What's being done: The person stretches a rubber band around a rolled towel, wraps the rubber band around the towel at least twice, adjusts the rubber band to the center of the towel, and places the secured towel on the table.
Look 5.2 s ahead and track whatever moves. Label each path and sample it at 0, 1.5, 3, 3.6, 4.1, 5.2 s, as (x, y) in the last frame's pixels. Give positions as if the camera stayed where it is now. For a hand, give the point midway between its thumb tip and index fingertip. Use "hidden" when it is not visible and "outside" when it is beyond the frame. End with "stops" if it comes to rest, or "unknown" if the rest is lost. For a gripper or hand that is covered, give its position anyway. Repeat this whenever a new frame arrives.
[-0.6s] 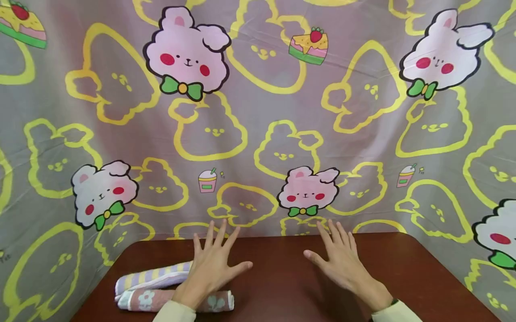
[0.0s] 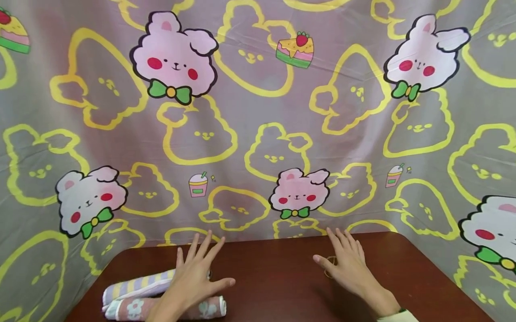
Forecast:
rolled pink floral towel: (166, 309) (170, 310) (237, 292) (245, 298) (250, 290) (249, 279)
yellow rubber band: (330, 263) (328, 265) (312, 254) (285, 270) (290, 273) (277, 257)
left hand: (230, 258) (195, 312) (261, 286) (269, 285) (274, 283) (264, 256)
right hand: (320, 243) (336, 275) (317, 246) (293, 272) (293, 271) (285, 275)

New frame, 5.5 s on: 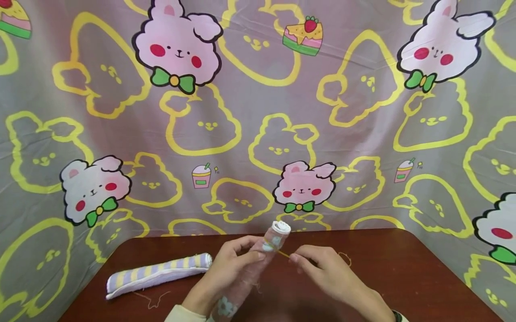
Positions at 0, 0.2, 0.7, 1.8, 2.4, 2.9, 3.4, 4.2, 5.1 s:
yellow rubber band: (280, 251) (282, 259) (274, 268) (280, 253) (293, 260) (293, 263) (289, 258) (281, 265) (281, 262)
left hand: (266, 249) (266, 252) (259, 245) (264, 244) (272, 257) (273, 264) (274, 269) (272, 263) (275, 259)
right hand: (291, 264) (293, 274) (271, 304) (279, 258) (286, 249) (284, 252) (284, 256) (288, 252) (290, 273)

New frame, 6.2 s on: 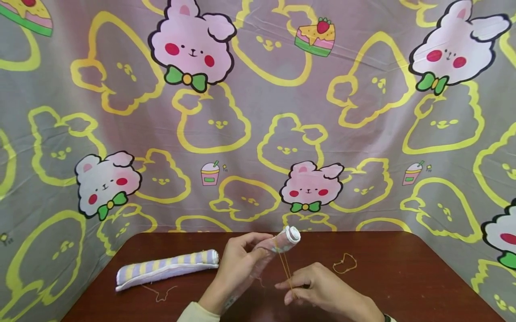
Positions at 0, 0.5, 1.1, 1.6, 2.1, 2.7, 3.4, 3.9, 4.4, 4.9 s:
yellow rubber band: (285, 268) (281, 263) (281, 263) (283, 260) (286, 256) (292, 251) (297, 256) (300, 261) (296, 268) (293, 270)
left hand: (272, 245) (269, 242) (268, 243) (266, 242) (266, 239) (274, 243) (286, 260) (284, 268) (282, 271) (287, 271)
right hand: (281, 299) (276, 290) (274, 278) (281, 265) (286, 255) (291, 255) (293, 253) (294, 254) (287, 270) (286, 276)

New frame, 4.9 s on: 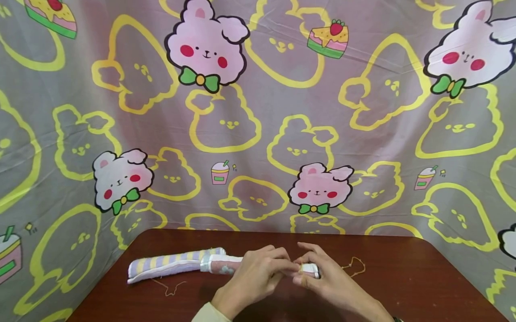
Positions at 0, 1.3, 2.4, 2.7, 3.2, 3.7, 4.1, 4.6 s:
rolled pink floral towel: (260, 267) (273, 275) (287, 270) (287, 273) (288, 276) (285, 281) stops
yellow rubber band: (301, 270) (289, 245) (280, 238) (282, 241) (284, 241) (284, 247) (291, 253) (289, 248)
left hand: (295, 272) (285, 242) (283, 233) (286, 233) (285, 236) (282, 241) (291, 237) (295, 232)
right hand: (294, 276) (294, 255) (287, 241) (287, 239) (286, 242) (288, 256) (287, 259) (294, 256)

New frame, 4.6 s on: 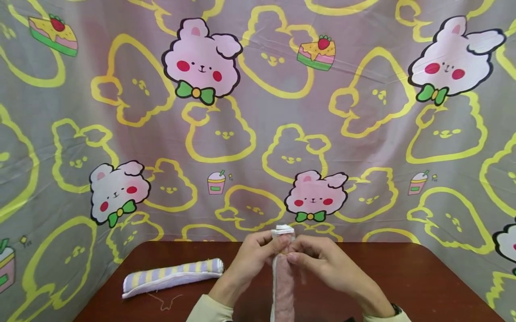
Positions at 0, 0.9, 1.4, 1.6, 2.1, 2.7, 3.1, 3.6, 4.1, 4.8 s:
rolled pink floral towel: (283, 287) (276, 284) (284, 282) (282, 280) (282, 281) (279, 280) (285, 280) (274, 275) (287, 271) (280, 271)
yellow rubber band: (285, 253) (277, 258) (279, 253) (274, 251) (276, 252) (280, 250) (278, 250) stops
left hand: (290, 237) (282, 236) (279, 239) (273, 236) (276, 233) (277, 234) (273, 231) (274, 235) (275, 230) (276, 229)
right hand: (289, 261) (278, 269) (280, 259) (274, 261) (278, 261) (276, 259) (277, 261) (278, 259) (283, 258) (277, 259)

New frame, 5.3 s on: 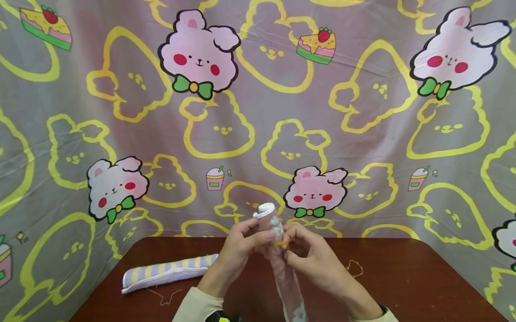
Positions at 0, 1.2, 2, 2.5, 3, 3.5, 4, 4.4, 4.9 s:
yellow rubber band: (279, 243) (278, 250) (268, 249) (278, 241) (280, 241) (278, 245) (279, 243) (280, 244) (281, 247)
right hand: (282, 252) (282, 259) (270, 254) (276, 252) (281, 253) (272, 259) (279, 254) (276, 259) (281, 259)

